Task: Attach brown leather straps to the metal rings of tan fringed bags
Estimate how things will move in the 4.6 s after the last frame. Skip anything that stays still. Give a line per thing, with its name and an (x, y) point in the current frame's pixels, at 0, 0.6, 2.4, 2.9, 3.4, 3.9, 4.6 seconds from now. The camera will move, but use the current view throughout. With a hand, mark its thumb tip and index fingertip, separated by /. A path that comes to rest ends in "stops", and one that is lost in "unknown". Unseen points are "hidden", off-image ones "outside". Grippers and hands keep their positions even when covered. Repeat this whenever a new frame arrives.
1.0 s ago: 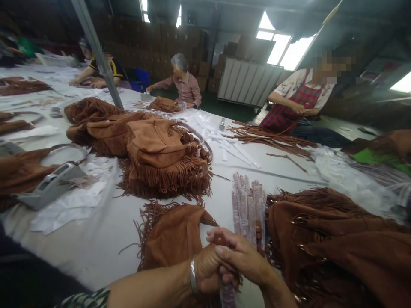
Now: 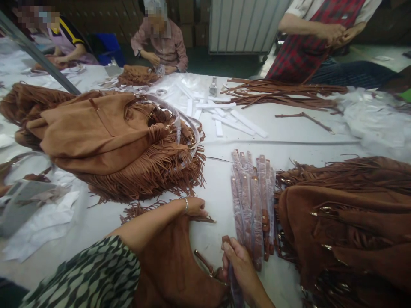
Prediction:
tan fringed bag: (170, 261) (158, 270) hidden hidden hidden (134, 302) (137, 286)
plastic-wrapped brown leather strap: (234, 282) (218, 270) hidden hidden hidden outside outside
left hand: (207, 215)/(203, 211) (197, 225)/(193, 220) unknown
right hand: (224, 240)/(223, 249) (213, 214)/(208, 222) unknown

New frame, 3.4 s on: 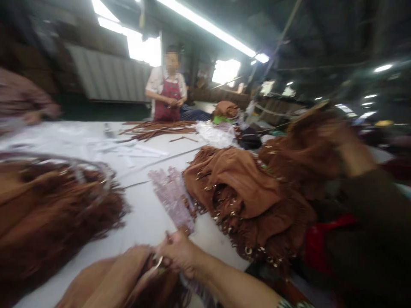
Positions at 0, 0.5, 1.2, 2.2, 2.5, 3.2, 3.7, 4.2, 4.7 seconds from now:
tan fringed bag: hidden (84, 304) (81, 305) hidden hidden hidden (93, 295) (84, 302) (82, 301)
plastic-wrapped brown leather strap: (191, 287) (179, 273) (180, 281) hidden hidden (170, 255) (182, 257) (181, 266) (178, 270)
right hand: (149, 255)/(159, 261) (151, 238)/(163, 242) (156, 261)/(160, 272) unknown

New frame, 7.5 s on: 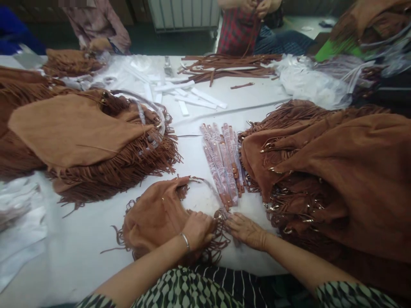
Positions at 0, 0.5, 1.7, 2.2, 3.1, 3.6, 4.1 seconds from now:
tan fringed bag: (157, 221) (150, 230) (150, 230) (150, 230) (146, 224) (148, 231) (148, 238)
plastic-wrapped brown leather strap: (217, 198) (189, 217) (161, 217) (166, 223) (208, 206) (200, 210) (200, 232)
left hand: (214, 235)/(211, 225) (170, 220)/(173, 214) (133, 225)/(149, 199) (157, 219)/(168, 219) (210, 246)/(208, 236) (189, 238)/(189, 233) (183, 259)/(186, 250)
right hand: (233, 232)/(226, 232) (191, 226)/(192, 232) (175, 225)/(179, 229) (173, 231)/(177, 237) (218, 207)/(217, 214) (203, 218)/(202, 222) (192, 226)/(194, 235)

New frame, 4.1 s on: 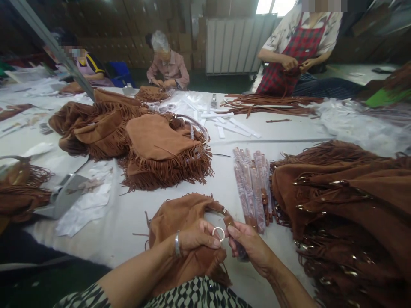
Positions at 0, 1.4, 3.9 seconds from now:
tan fringed bag: (180, 231) (175, 239) (174, 235)
left hand: (220, 246)/(221, 243) (230, 258)/(224, 252) (232, 284)/(225, 272)
right hand: (229, 224)/(226, 235) (228, 239)/(235, 251) unknown

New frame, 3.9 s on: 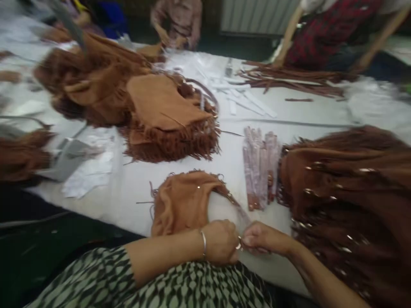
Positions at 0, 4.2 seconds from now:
tan fringed bag: (181, 207) (168, 95)
left hand: (238, 255)/(231, 244) (196, 206)/(200, 202)

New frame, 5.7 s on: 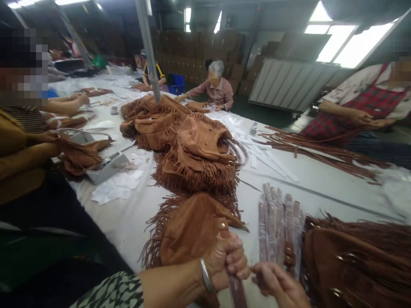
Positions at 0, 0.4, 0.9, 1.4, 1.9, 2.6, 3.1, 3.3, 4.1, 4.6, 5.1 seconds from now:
tan fringed bag: (193, 231) (193, 231) (196, 232) (199, 228) (200, 233) (193, 239) (190, 237) (191, 240) (189, 235) stops
plastic-wrapped brown leather strap: (236, 287) (235, 293) (274, 298) (258, 263) (264, 274) outside outside outside outside outside outside
left hand: (239, 242)/(227, 253) (245, 274)/(233, 288) (241, 228)/(238, 224) (242, 232)/(238, 224) (247, 241)/(246, 228) (252, 276)/(243, 258) (245, 274)/(241, 253) (239, 281)/(237, 258) (245, 268)/(240, 252) (240, 279)/(235, 263) (244, 285)/(236, 262)
right hand: (257, 265)/(249, 269) (236, 245)/(221, 246) (260, 253)/(260, 269) (259, 226)/(254, 234) (254, 232)/(255, 237) (257, 251)/(259, 261) (250, 256)/(251, 268) (244, 262)/(247, 275) (253, 257)/(251, 269) (243, 260)/(245, 273) (246, 257)/(248, 270)

